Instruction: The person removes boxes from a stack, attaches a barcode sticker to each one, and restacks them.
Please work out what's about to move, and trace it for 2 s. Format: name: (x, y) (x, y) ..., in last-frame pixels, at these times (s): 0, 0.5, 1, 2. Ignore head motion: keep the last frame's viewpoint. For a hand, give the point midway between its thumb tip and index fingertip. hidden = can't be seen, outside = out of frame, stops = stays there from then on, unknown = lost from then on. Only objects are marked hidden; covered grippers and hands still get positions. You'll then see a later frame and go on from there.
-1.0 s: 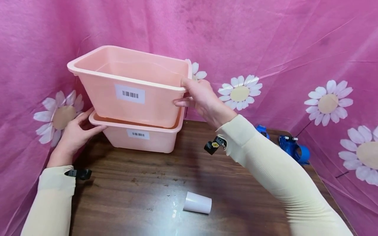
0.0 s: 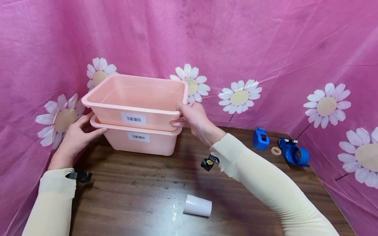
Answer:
right hand: (181, 110) (181, 113) (179, 116) (181, 117)

